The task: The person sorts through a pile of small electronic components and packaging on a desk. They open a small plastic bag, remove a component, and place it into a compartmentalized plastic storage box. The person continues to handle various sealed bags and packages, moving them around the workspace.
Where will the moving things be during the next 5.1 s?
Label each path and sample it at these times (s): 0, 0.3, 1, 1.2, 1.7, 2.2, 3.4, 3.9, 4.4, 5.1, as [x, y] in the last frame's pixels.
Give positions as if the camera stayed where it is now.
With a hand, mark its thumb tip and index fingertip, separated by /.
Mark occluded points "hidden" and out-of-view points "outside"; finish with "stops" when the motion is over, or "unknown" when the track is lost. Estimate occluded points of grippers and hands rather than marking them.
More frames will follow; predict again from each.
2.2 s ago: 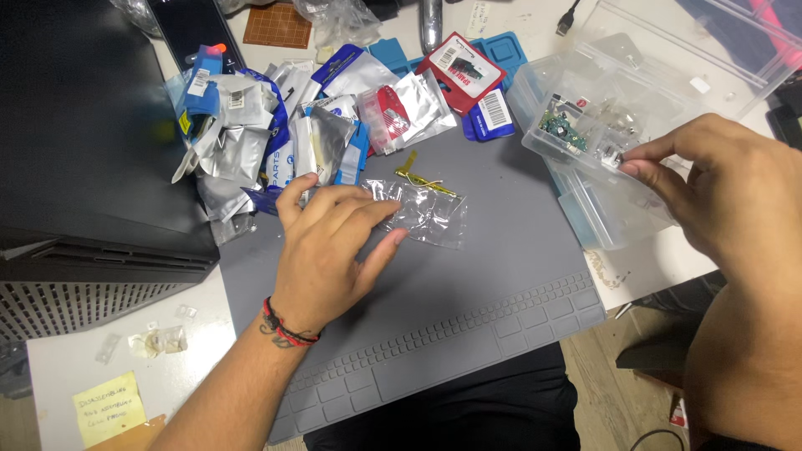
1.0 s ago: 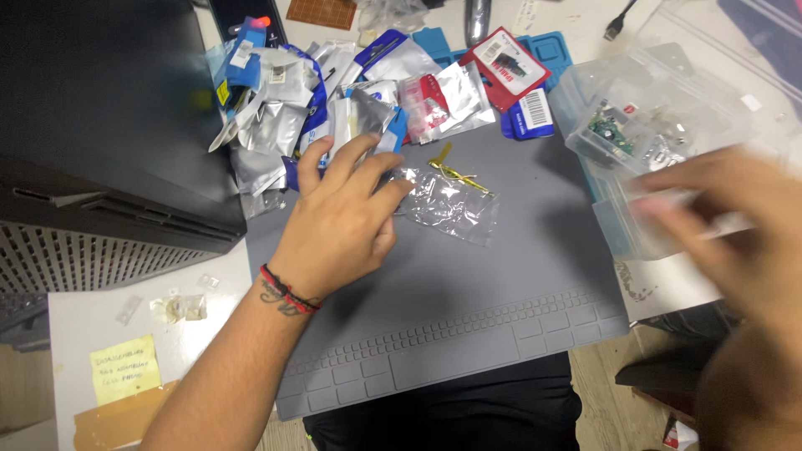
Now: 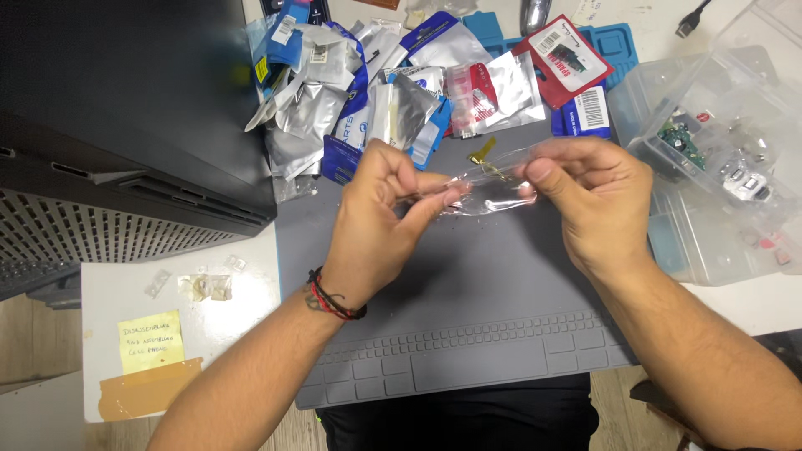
clear plastic bag: [489, 188] [493, 176] [484, 208] [484, 226] [489, 225] [480, 195] [481, 202] [468, 200] [460, 214] [472, 243]
left hand: [453, 194]/[409, 190] [441, 197]/[420, 224] [469, 216]/[481, 207] [452, 218]/[492, 197] [454, 226]/[487, 216] [472, 226]/[485, 176] [452, 199]/[474, 197] [477, 236]/[476, 167] [458, 206]/[452, 173] [466, 239]/[482, 212]
right hand: [529, 163]/[534, 158] [540, 176]/[546, 117] [473, 223]/[475, 207] [486, 218]/[479, 206] [512, 188]/[491, 203] [502, 188]/[515, 133] [497, 210]/[509, 179] [522, 195]/[523, 190] [522, 189]/[529, 172] [491, 198]/[494, 201]

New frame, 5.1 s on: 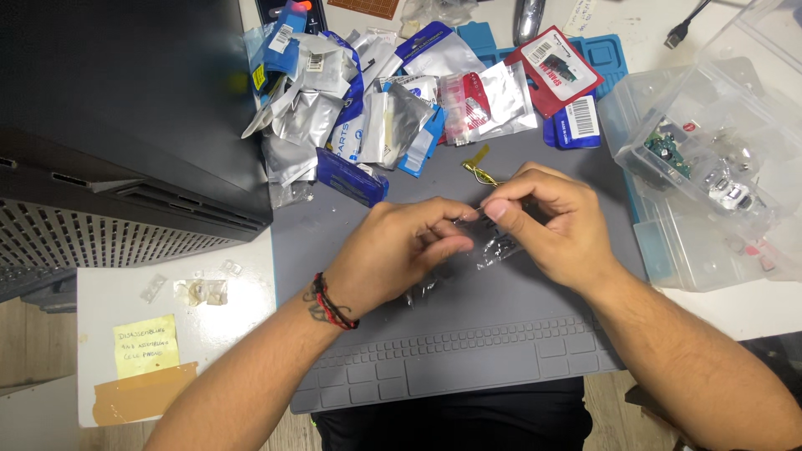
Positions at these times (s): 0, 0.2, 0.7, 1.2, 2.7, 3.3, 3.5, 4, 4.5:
clear plastic bag: [466, 248] [466, 249] [463, 254] [454, 252] [455, 217] [451, 237] [455, 235] [447, 255] [447, 258]
small translucent component strip: [452, 106] [452, 106] [449, 102] [525, 100] [547, 200] [521, 215] [540, 176] [529, 180] [505, 211]
large silver foil zip pouch: [506, 99] [506, 99] [506, 99] [495, 122] [508, 116] stops
left hand: [461, 244]/[476, 218] [459, 243]/[470, 219] [451, 238]/[453, 211] [447, 220]/[466, 217] [426, 208]/[450, 193] [454, 211]/[461, 200] [452, 214]/[454, 201] [459, 230]/[457, 222] [454, 234]/[452, 234]
right hand: [485, 204]/[488, 207] [490, 195]/[489, 208] [464, 153]/[448, 121] [524, 140]/[559, 103] [506, 181]/[493, 167] [487, 192]/[492, 188] [561, 176]/[544, 134] [525, 184]/[525, 165] [494, 221]/[502, 201]

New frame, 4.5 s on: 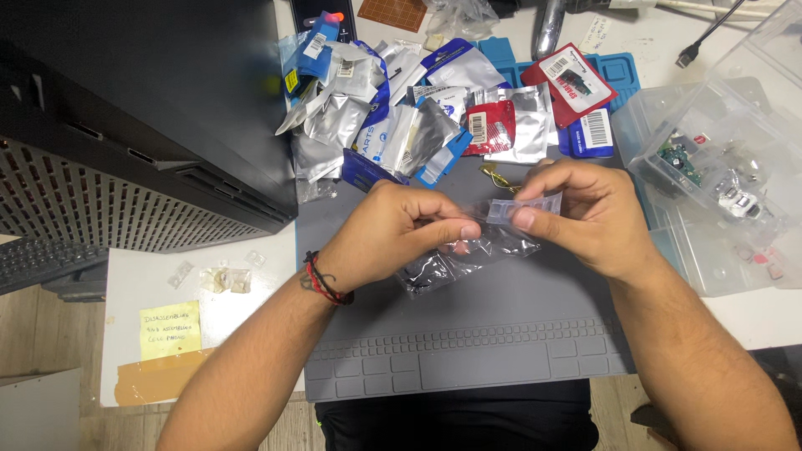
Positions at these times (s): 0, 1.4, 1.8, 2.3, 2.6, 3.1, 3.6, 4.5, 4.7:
clear plastic bag: [466, 253] [478, 244] [473, 242] [482, 234] [482, 226] [481, 218] [484, 226] [360, 287] [207, 311]
small translucent component strip: [524, 209] [502, 223] [501, 209] [490, 205] [481, 212] [485, 215] hidden hidden hidden
left hand: [474, 230]/[471, 230] [478, 235]/[483, 222] [476, 224]/[481, 215] [480, 225]/[484, 216] [485, 221]/[491, 208] [483, 225]/[499, 203] [472, 223]/[493, 214] [320, 301]/[311, 305] [188, 346]/[200, 329]
right hand: [511, 220]/[520, 201] [513, 201]/[521, 178] [523, 181]/[513, 147] [534, 201]/[500, 187] [492, 221]/[496, 200] [517, 205]/[514, 193] [491, 236]/[491, 222] [456, 324]/[464, 265] [486, 276]/[487, 244]

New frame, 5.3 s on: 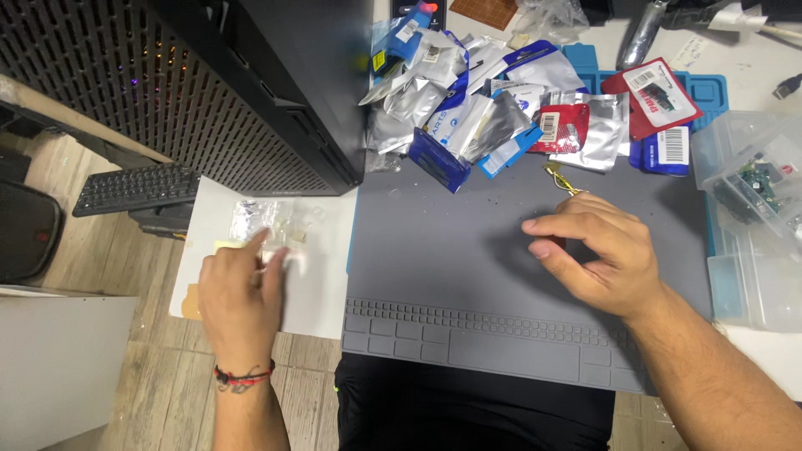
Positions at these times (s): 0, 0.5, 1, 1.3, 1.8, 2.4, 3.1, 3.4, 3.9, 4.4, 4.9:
small red barcode packet: [560, 129] [560, 129] [560, 129] [560, 129] [560, 129] [560, 129] [485, 102] [464, 80] [461, 78] [502, 150] [512, 186]
large silver foil zip pouch: [601, 129] [601, 129] [601, 129] [601, 129] [606, 117] [592, 116] [592, 116] [593, 116] [591, 111] [566, 138] [569, 139]
light blue and silver packet: [506, 135] [506, 135] [506, 135] [506, 135] [506, 135] [504, 135] [471, 127] [455, 123] [456, 118] [498, 135] [506, 166]
left hand: [285, 253]/[266, 232] [397, 242]/[385, 230] [533, 155]/[543, 135] [516, 157]/[505, 120] [507, 173]/[480, 96] [509, 175]/[489, 99] [460, 119]/[479, 97] [443, 97]/[449, 104] [441, 99]/[439, 66] [469, 163]/[503, 131] [535, 219]/[521, 144]
right hand: [532, 243]/[532, 229] [510, 259]/[506, 251] [494, 270]/[538, 278] [543, 203]/[553, 195] [535, 200]/[564, 142] [537, 189]/[547, 134] [519, 201]/[511, 173] [542, 188]/[545, 154] [555, 175]/[573, 136] [548, 182]/[552, 156] [551, 180]/[554, 177]

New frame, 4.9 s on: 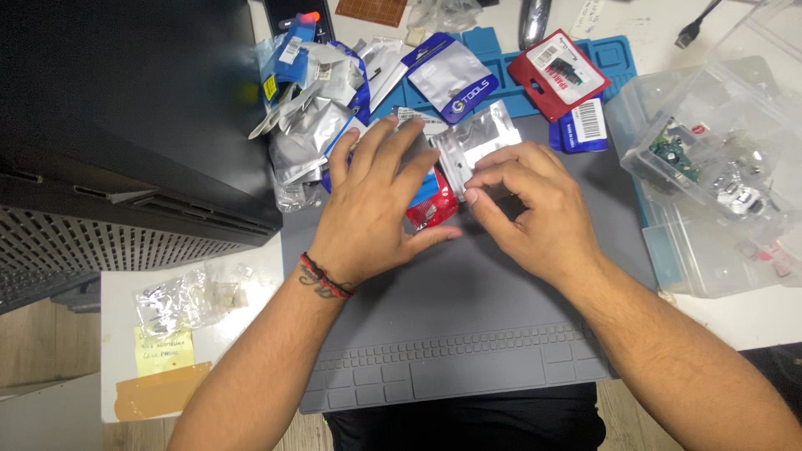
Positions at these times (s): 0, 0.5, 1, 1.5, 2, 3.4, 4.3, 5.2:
small red barcode packet: [434, 207] [438, 205] [428, 218] [411, 220] stops
large silver foil zip pouch: [479, 147] [485, 152] [472, 161] [472, 161] [472, 161] [472, 161] [472, 161] [555, 145]
red spare parts packet with white label: [559, 74] [559, 74] [559, 74] [547, 91] [539, 103] stops
dark blue packet with white barcode: [580, 125] [580, 125] [580, 125] [593, 115] [581, 116] [575, 124] stops
dark blue G-Tools pouch: hidden hidden [335, 184] [359, 205] [385, 207] [402, 223] [389, 212] [358, 149]
blue packet with yellow sticker: [284, 63] [284, 63] [284, 63] [284, 63] [284, 63] [280, 28] [414, 108] [414, 108]
light blue and silver packet: [424, 185] [428, 186] [428, 195] [404, 221] stops
small square silver pouch: hidden hidden [483, 199] [483, 204] [483, 204] [483, 204] hidden [495, 231]
bunch of silver and white packets: [309, 125] [309, 125] [309, 125] [317, 109] [328, 112] [306, 132] [335, 118] [311, 100]
left hand: [465, 236]/[433, 158] [461, 230]/[444, 160] [445, 230]/[443, 169] [346, 143]/[325, 103] [392, 162]/[349, 122] [424, 186]/[388, 152] [396, 262]/[370, 194] [344, 160]/[359, 138]
right hand: [471, 191]/[473, 188] [494, 177]/[503, 131] [494, 173]/[525, 113] [505, 152]/[546, 105] [502, 153]/[511, 107] [307, 25]/[293, 6] [441, 179]/[417, 179] [466, 197]/[457, 178]

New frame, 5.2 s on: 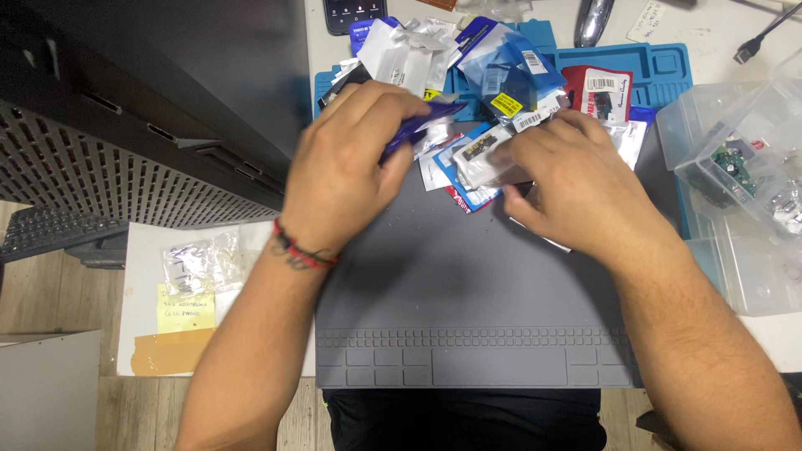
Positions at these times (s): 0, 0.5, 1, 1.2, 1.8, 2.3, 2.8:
large silver foil zip pouch: [614, 144] [638, 166] stops
dark blue G-Tools pouch: [420, 125] [438, 139] [429, 113] [433, 121] [419, 107] [443, 172] [447, 226]
small clear bag with blue part: hidden [489, 168] [486, 162] [489, 173] [451, 216] [500, 153] [472, 165]
left hand: [401, 135]/[422, 114] [399, 155]/[436, 135] [423, 113]/[416, 95] [429, 117]/[420, 93] [403, 105]/[419, 83] [420, 185]/[445, 165] [475, 173]/[475, 152]
right hand: [509, 190]/[501, 169] [507, 197]/[506, 150] [501, 166]/[509, 108] [487, 164]/[487, 143] [467, 218]/[442, 204] [499, 155]/[502, 123] [488, 164]/[490, 154]

